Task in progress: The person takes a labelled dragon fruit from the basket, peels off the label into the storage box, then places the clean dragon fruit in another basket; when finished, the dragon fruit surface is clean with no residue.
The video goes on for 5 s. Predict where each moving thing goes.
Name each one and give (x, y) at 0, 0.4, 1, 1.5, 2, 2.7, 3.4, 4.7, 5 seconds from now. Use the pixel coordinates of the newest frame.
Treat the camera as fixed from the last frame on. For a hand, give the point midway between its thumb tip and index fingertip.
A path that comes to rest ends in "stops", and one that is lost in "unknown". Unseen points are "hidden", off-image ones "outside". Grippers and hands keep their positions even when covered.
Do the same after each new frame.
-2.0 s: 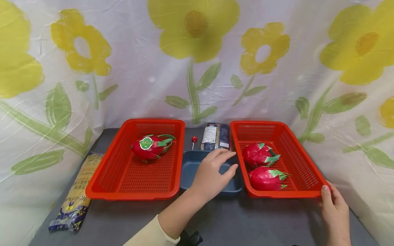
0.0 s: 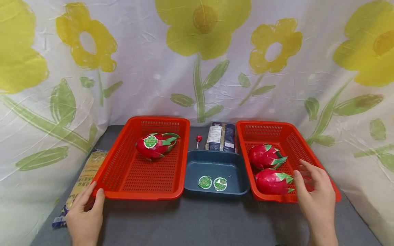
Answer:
red dragon fruit with long green tips: (155, 146) (155, 146) (155, 146) (153, 146) (152, 149) (160, 145) (211, 209) (209, 212) (210, 212)
round green and white label: (150, 141) (150, 141) (150, 141) (151, 142) (147, 145) (159, 136) (213, 201) (210, 204) (210, 206)
left hand: (96, 183) (95, 183) (96, 184) (96, 185) (95, 185) (96, 184) (97, 184) (178, 205) (195, 213)
right hand: (290, 165) (222, 155) (164, 141) (159, 143) (158, 147) (174, 146) (224, 207) (219, 210) (219, 211)

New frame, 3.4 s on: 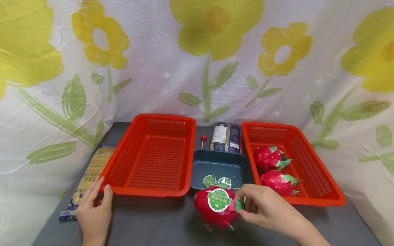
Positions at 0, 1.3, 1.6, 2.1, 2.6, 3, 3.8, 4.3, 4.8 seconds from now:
round green and white label: (219, 200) (215, 203) (215, 205) (214, 208) (214, 207) (212, 207) (218, 168) (218, 171) (220, 172)
left hand: (104, 179) (184, 202) (200, 211) (205, 207) stops
right hand: (230, 206) (223, 209) (223, 210) (219, 208) (212, 203) (208, 203) (214, 165) (215, 168) (217, 160)

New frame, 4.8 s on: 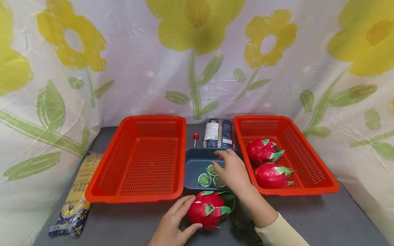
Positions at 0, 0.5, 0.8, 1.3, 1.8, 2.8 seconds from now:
red dragon fruit with long green tips: (208, 210) (209, 210) (209, 210) (208, 210) (211, 211) (245, 112)
left hand: (197, 208) (199, 210) (200, 212) (201, 208) (200, 211) (232, 104)
right hand: (209, 158) (253, 158) (298, 163) (327, 175) stops

